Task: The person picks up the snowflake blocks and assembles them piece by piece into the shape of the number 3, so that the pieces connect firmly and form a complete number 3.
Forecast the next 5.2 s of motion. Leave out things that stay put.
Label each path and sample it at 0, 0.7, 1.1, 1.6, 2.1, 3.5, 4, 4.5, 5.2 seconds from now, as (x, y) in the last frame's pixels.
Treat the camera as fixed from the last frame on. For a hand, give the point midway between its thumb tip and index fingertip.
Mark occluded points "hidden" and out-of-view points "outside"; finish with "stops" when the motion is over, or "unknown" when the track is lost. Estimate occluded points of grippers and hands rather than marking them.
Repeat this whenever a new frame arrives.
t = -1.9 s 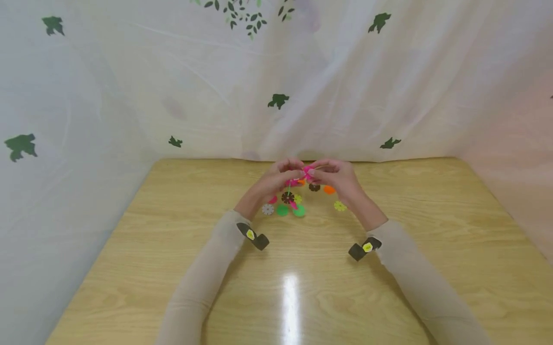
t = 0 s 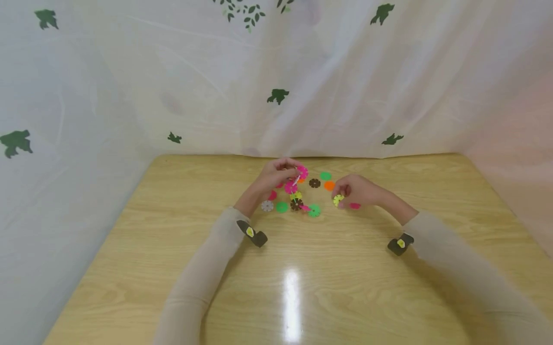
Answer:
yellow snowflake block: (338, 200) (315, 172) (313, 174) (313, 177) (313, 178) (311, 173) stops
pink snowflake block: (355, 205) (355, 205) (355, 205) (355, 205) hidden (355, 203) (356, 204) (349, 210) (334, 188)
right hand: (336, 202) (317, 172) (314, 174) (316, 176) (313, 178) (354, 206) (355, 206) (349, 211) (334, 185)

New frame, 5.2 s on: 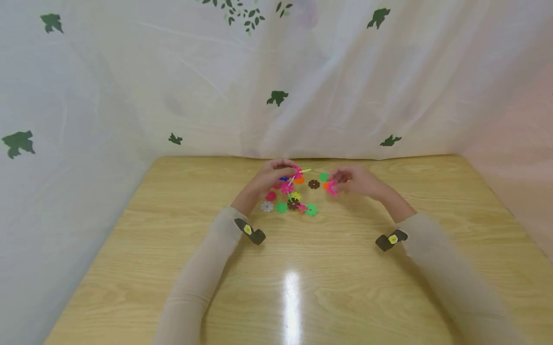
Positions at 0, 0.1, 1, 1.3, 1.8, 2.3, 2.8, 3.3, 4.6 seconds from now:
multicolored snowflake block chain: (288, 190) (287, 189) (287, 188) (288, 187) (287, 187) (287, 187) (289, 188) (294, 204) (295, 205)
yellow snowflake block: (306, 171) (305, 170) (306, 170) (305, 169) (307, 169) (307, 170) (307, 168) (301, 180) (293, 179)
pink snowflake block: (333, 188) (325, 174) (316, 167) (314, 166) (316, 166) (315, 167) (312, 166) (308, 173) (299, 173)
right hand: (332, 185) (325, 173) (318, 167) (317, 166) (317, 164) (317, 165) (315, 163) (309, 169) (351, 186)

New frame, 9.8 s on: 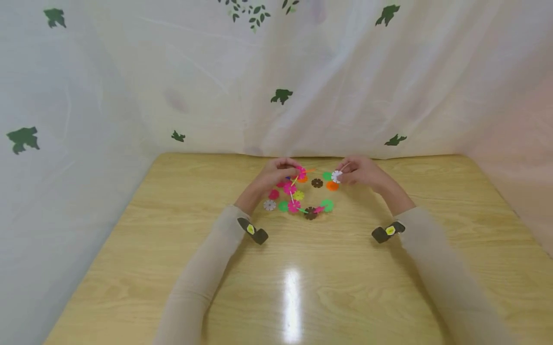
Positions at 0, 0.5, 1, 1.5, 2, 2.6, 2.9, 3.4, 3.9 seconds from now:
multicolored snowflake block chain: (295, 205) (294, 205) (293, 205) (290, 204) (290, 203) (289, 204) (283, 200) stops
white snowflake block: (337, 176) (320, 168) (319, 170) (318, 170) (318, 169) (319, 171) (315, 172) stops
right hand: (338, 175) (322, 166) (320, 169) (320, 168) (320, 168) (320, 169) (317, 170) (317, 169) (329, 166)

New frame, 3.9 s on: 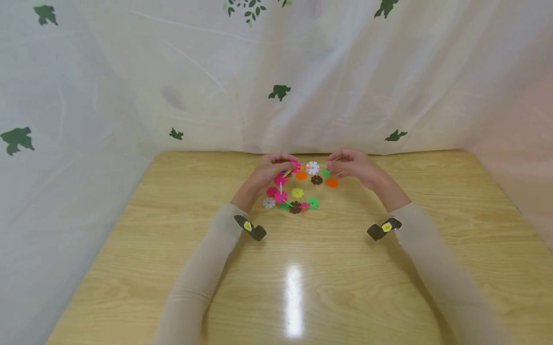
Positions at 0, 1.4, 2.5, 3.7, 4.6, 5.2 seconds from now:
orange snowflake block: (332, 182) (326, 164) (323, 164) (318, 169) stops
right hand: (328, 163) (327, 164) (323, 165) (316, 170) (316, 170) (329, 168)

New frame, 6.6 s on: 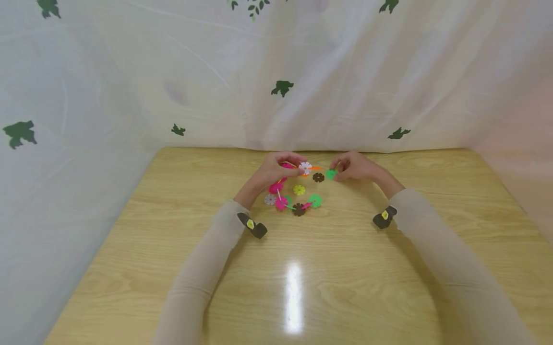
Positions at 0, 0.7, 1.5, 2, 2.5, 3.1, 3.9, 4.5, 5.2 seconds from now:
multicolored snowflake block chain: (282, 203) (281, 204) (280, 203) (280, 203) (280, 204) (282, 204) (275, 201) (268, 202) (259, 194)
pink snowflake block: (288, 167) (287, 167) (286, 166) (286, 166) (287, 166) (287, 166) (284, 166) (285, 171) (280, 175)
white snowflake block: (306, 168) (305, 168) (304, 168) (303, 167) (304, 168) (305, 167) (301, 168) (302, 177) (296, 175)
orange snowflake block: (316, 169) (316, 169) (314, 168) (313, 167) (314, 168) (315, 168) (310, 170) (310, 181) (304, 180)
green snowflake block: (332, 174) (328, 165) (326, 167) (324, 167) (323, 168) (323, 167) (319, 170) (318, 184) (311, 185)
left hand: (306, 166) (306, 167) (304, 166) (304, 166) (304, 166) (305, 166) (302, 167) (303, 176) (284, 158)
right hand: (334, 175) (328, 163) (329, 167) (327, 167) (325, 166) (325, 165) (322, 168) (318, 183) (314, 185)

